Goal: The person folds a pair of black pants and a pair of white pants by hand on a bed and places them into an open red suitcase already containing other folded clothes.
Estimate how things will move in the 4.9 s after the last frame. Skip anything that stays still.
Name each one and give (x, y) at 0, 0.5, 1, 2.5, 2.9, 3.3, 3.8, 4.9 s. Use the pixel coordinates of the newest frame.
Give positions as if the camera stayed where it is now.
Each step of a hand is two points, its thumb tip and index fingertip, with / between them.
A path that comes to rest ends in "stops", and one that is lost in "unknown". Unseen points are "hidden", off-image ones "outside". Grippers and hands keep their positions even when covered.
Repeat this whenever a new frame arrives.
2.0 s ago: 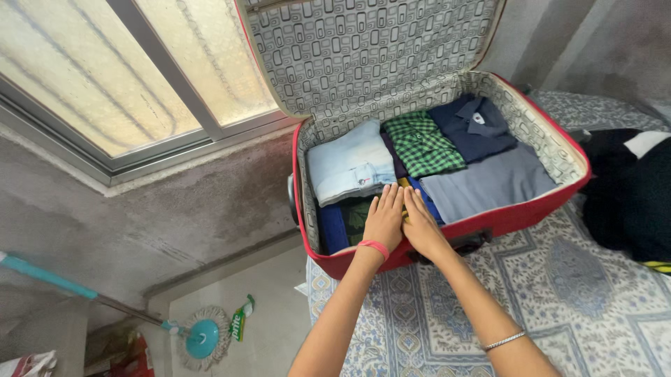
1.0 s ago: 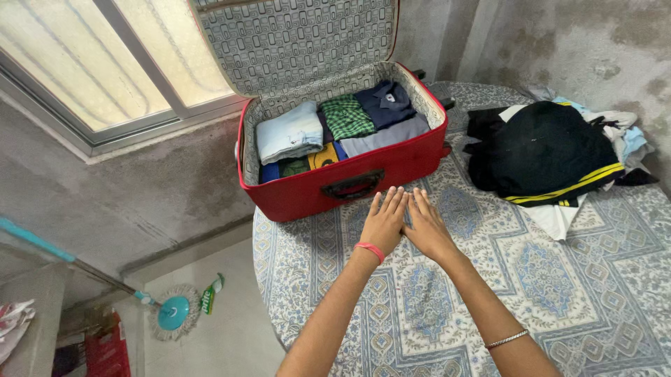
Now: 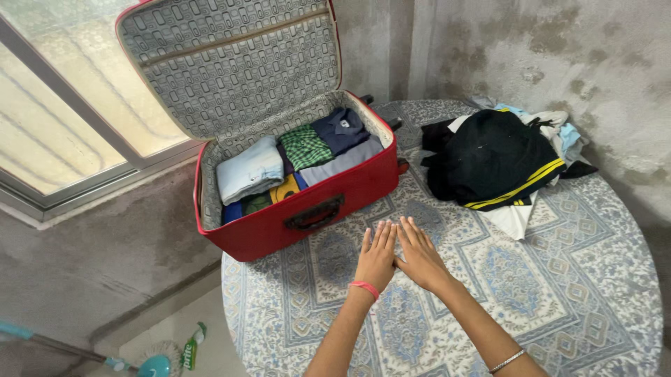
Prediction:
black pants with yellow stripes: (498, 159) (498, 159) (498, 159) (461, 234) (444, 259) (443, 273) (453, 273) (452, 289)
left hand: (392, 261)/(393, 226) (471, 257)/(472, 225) (508, 247)/(506, 213) (478, 257)/(474, 246) (439, 258)/(435, 256) (450, 278)/(430, 261) (457, 283)/(447, 269) (435, 256)/(419, 252)
right hand: (391, 258)/(399, 224) (475, 257)/(477, 223) (509, 240)/(510, 213) (493, 279)/(499, 255) (463, 290)/(465, 272) (487, 255)/(488, 242) (517, 263)/(517, 245) (500, 257)/(496, 250)

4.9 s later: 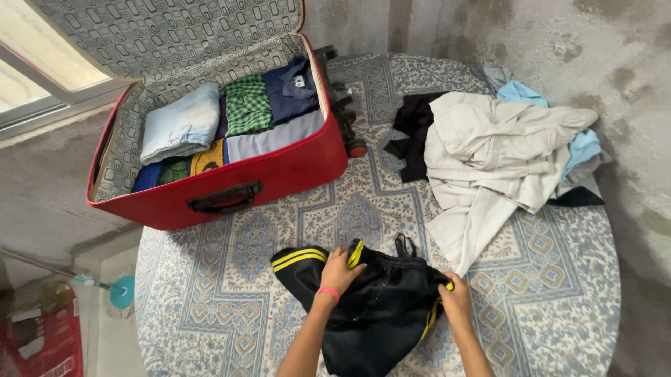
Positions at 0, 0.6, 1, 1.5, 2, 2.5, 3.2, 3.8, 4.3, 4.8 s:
black pants with yellow stripes: (372, 306) (366, 324) (370, 340) (345, 354) (342, 356) (356, 374) (402, 311) (373, 250) (382, 273) (387, 279)
left hand: (363, 266)/(350, 256) (323, 255)/(317, 237) (340, 260)/(328, 264) (411, 299)/(399, 284) (413, 312)/(401, 277) (397, 301)/(389, 260) (382, 327)/(357, 307) (275, 238)/(262, 234) (341, 262)/(346, 238) (344, 278)/(337, 278)
right hand: (439, 283)/(439, 274) (436, 299)/(439, 283) (447, 305)/(443, 283) (416, 299)/(423, 284) (423, 304)/(419, 277) (407, 310)/(406, 290) (484, 298)/(493, 296) (505, 275)/(501, 272) (507, 310)/(506, 299) (512, 278)/(518, 269)

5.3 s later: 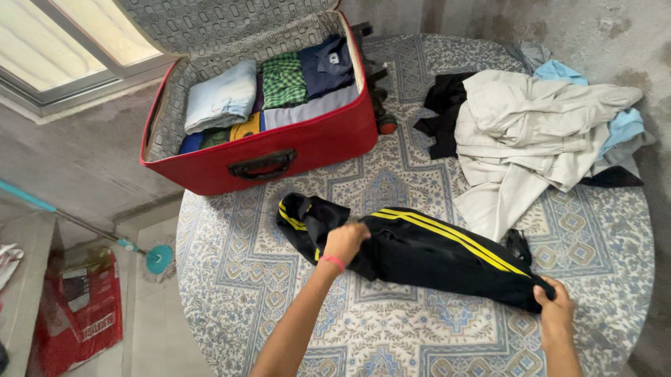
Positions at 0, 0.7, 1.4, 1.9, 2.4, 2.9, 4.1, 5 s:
black pants with yellow stripes: (414, 249) (409, 250) (399, 272) (408, 280) (414, 280) (412, 237) (407, 278) (400, 254)
left hand: (367, 234)/(367, 235) (380, 224)/(381, 217) (309, 231)/(313, 228) (357, 277)/(365, 276) (369, 293)/(367, 288) (332, 232)/(331, 228) (354, 288)/(350, 241) (302, 239)/(281, 231)
right hand: (534, 282)/(541, 272) (525, 280)/(532, 273) (515, 241)/(513, 231) (550, 265)/(549, 258) (544, 263)/(541, 251) (549, 228)/(542, 222) (431, 296)/(439, 287) (447, 283)/(455, 268)

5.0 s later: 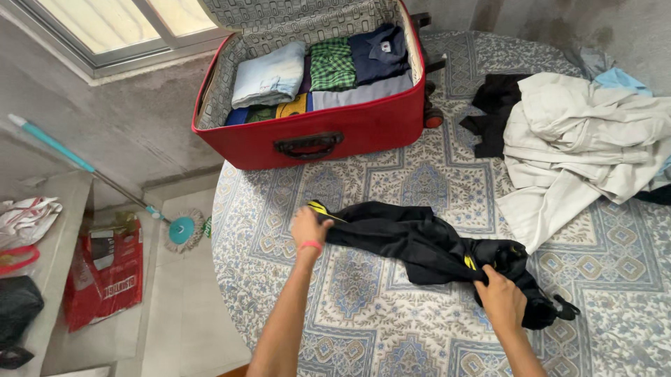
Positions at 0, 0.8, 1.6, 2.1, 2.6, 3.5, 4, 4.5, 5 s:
black pants with yellow stripes: (430, 246) (446, 231) (441, 247) (431, 249) (420, 254) (425, 261) (419, 256) (417, 261) (417, 263)
left hand: (332, 222)/(312, 211) (414, 199)/(415, 167) (443, 224)/(426, 209) (441, 215)/(426, 189) (327, 256)/(333, 245) (385, 229)/(398, 206) (351, 204)/(353, 198) (381, 226)/(399, 212) (344, 249)/(355, 237)
right hand: (475, 279)/(485, 266) (479, 263)/(487, 269) (464, 284)/(473, 276) (449, 287)/(460, 281) (454, 285)/(460, 270) (465, 288)/(468, 269) (459, 281)/(466, 267) (461, 282)/(468, 270) (467, 281)/(472, 268)

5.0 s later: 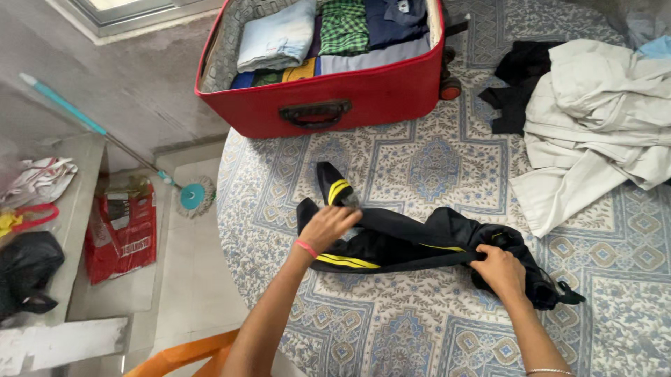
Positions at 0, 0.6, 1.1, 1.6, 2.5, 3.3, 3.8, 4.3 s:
black pants with yellow stripes: (419, 241) (421, 251) (411, 250) (431, 248) (402, 267) (403, 252) (407, 245) (412, 233)
left hand: (346, 222)/(357, 212) (329, 235)/(332, 231) (329, 192)/(333, 178) (345, 200)/(347, 192) (391, 259)/(396, 239) (372, 256)/(356, 238) (358, 221)/(355, 212) (335, 182)/(334, 172)
right hand: (470, 262)/(477, 249) (476, 267)/(488, 254) (504, 226)/(525, 230) (497, 229)/(519, 229) (399, 249)/(406, 236) (403, 229)/(415, 222) (412, 232)/(424, 229) (422, 211)/(433, 205)

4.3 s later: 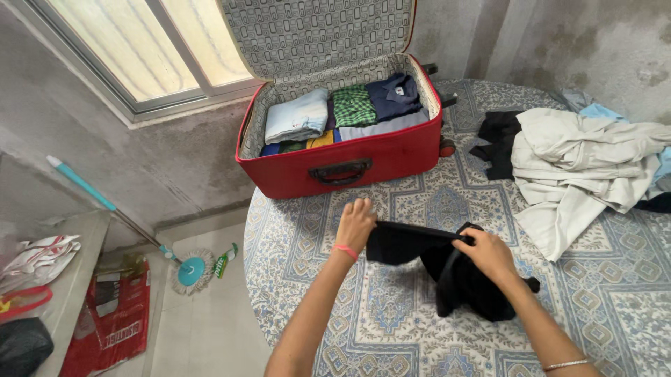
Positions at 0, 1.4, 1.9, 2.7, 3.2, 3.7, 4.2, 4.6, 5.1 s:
black pants with yellow stripes: (451, 264) (429, 290) (428, 251) (459, 290) (462, 289) (456, 260) (450, 246) (447, 251) (447, 259)
left hand: (373, 224)/(372, 216) (447, 270)/(435, 225) (348, 231)/(346, 220) (421, 344)/(426, 328) (409, 284)/(411, 277) (345, 228)/(344, 219) (342, 207)/(352, 197) (356, 262)/(355, 236) (356, 282)/(352, 272)
right hand: (455, 243)/(462, 238) (449, 269)/(453, 252) (489, 218)/(491, 213) (523, 289)/(546, 293) (518, 294)/(540, 298) (548, 266)/(555, 257) (543, 234)/(550, 224) (547, 294)/(538, 270) (381, 228)/(385, 220)

